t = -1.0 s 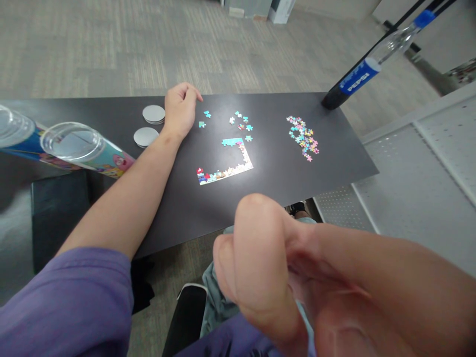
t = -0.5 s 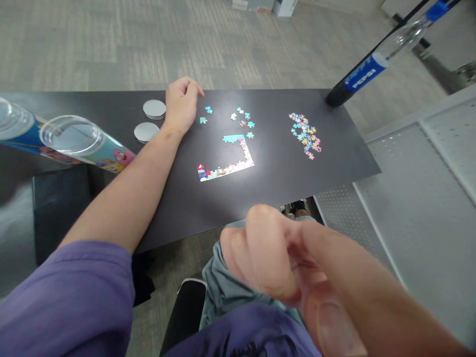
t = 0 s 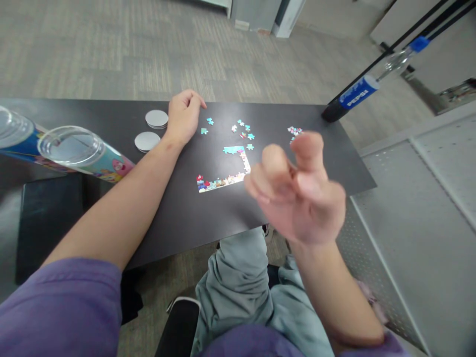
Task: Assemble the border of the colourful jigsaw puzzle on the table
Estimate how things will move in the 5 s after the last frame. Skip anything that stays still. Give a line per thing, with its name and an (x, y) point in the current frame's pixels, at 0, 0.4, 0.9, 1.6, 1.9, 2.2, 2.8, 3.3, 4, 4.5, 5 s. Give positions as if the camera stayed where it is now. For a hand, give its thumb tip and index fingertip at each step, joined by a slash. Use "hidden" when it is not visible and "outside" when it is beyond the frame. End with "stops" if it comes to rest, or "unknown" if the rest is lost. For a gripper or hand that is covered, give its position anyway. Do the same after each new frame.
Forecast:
red and teal edge puzzle piece: (234, 128) (234, 128) (234, 128) (226, 132) (222, 134) stops
red and white edge puzzle piece: (243, 136) (243, 136) hidden hidden hidden hidden (243, 135) (218, 139) (197, 171) stops

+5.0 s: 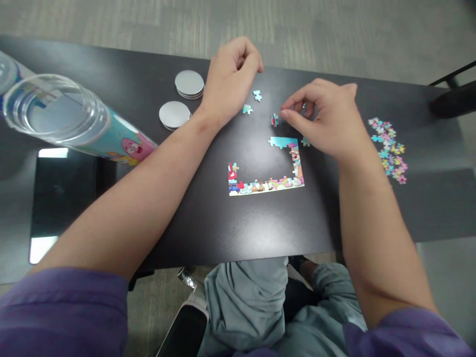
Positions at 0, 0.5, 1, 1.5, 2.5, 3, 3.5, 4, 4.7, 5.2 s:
red and teal edge puzzle piece: (274, 120) (275, 123) (231, 160) stops
pale green puzzle piece: (306, 142) (306, 142) (306, 142) (306, 142) (306, 142) (306, 142) (307, 140) (308, 124) (304, 131) (304, 131)
left hand: (250, 60)/(257, 71) (250, 58)/(255, 70) (250, 60)/(257, 71) (249, 63)/(258, 70) (248, 71)/(260, 72) (250, 69)/(259, 73) (248, 73)/(258, 70) (244, 74)/(257, 72) (246, 72)/(258, 72) (249, 73)/(260, 73)
right hand: (284, 115)/(285, 112) (272, 129)/(278, 120) (229, 169)/(234, 158) (226, 162)/(234, 158) (317, 98)/(316, 102) (314, 127)/(320, 119) (309, 147)/(311, 140) (310, 129)/(314, 122) (312, 108)/(311, 105) (313, 95)/(305, 100)

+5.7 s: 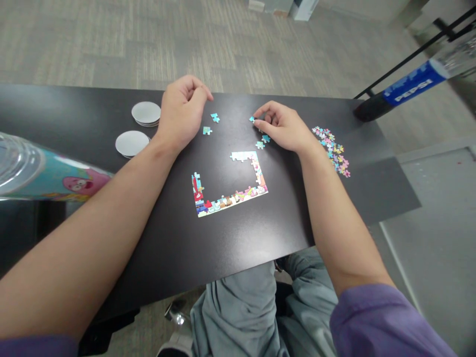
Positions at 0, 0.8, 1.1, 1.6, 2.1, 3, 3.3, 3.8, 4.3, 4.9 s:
teal corner puzzle piece: (207, 130) (207, 130) (207, 130) (208, 152) (211, 161) (197, 169) (196, 171) (194, 172) stops
right hand: (253, 124)/(255, 120) (253, 124)/(255, 121) (229, 130)/(226, 122) (209, 157)/(201, 148) (216, 157)/(210, 158) (195, 167)/(195, 168) (195, 166)/(189, 170) (192, 170)/(192, 169) (240, 122)/(245, 124) (252, 127)/(252, 126)

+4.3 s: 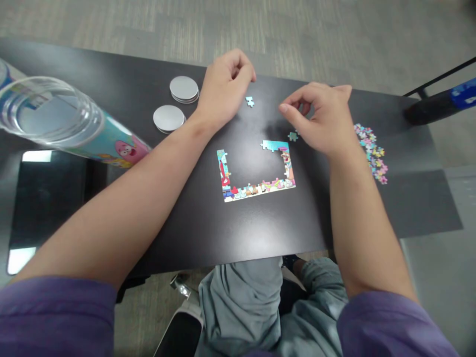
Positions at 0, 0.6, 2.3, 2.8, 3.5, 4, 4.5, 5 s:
right hand: (280, 108)/(283, 112) (289, 116)/(288, 115) (288, 113)/(290, 112) (292, 119)/(296, 116) (287, 137)/(291, 128) (271, 146)/(274, 130) (239, 168)/(223, 164) (288, 116)/(283, 108)

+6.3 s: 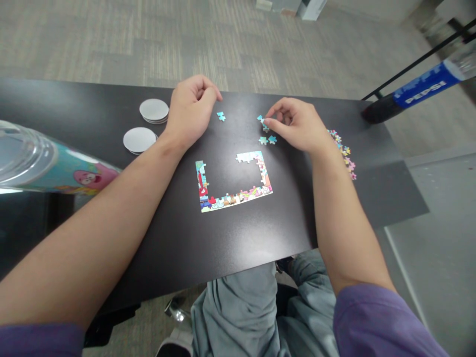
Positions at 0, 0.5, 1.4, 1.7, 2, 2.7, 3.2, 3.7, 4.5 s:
blue and white edge puzzle piece: (261, 119) (260, 119) (231, 141) (205, 166) (201, 167) (203, 166) stops
right hand: (265, 124)/(267, 120) (264, 125)/(261, 120) (231, 147)/(230, 142) (204, 169)/(212, 162) (201, 166)/(208, 165) (204, 177)/(203, 164) (208, 172)/(208, 165) (209, 172)/(208, 165) (220, 152)/(219, 151)

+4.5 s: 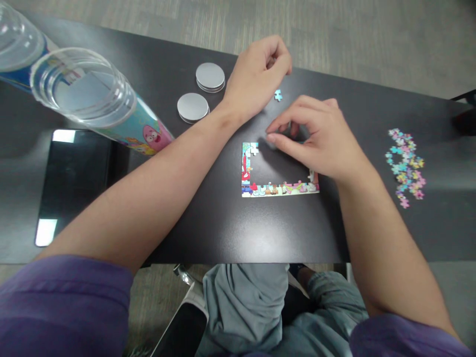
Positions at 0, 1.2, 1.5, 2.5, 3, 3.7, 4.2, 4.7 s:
sky blue edge puzzle piece: (331, 132) (331, 132) (330, 133) (329, 134) (333, 135) (281, 146) (264, 147) (260, 149)
left hand: (281, 61)/(288, 74) (279, 66)/(289, 76) (280, 66)/(288, 76) (282, 70)/(285, 78) (275, 69)/(286, 76) (279, 68)/(288, 75) stops
right hand: (274, 136)/(273, 135) (256, 155)/(253, 149) (286, 132)/(287, 121) (325, 141)/(336, 134) (327, 142)/(338, 138) (281, 145)/(284, 143) (261, 146)/(270, 145) (259, 147)/(266, 149)

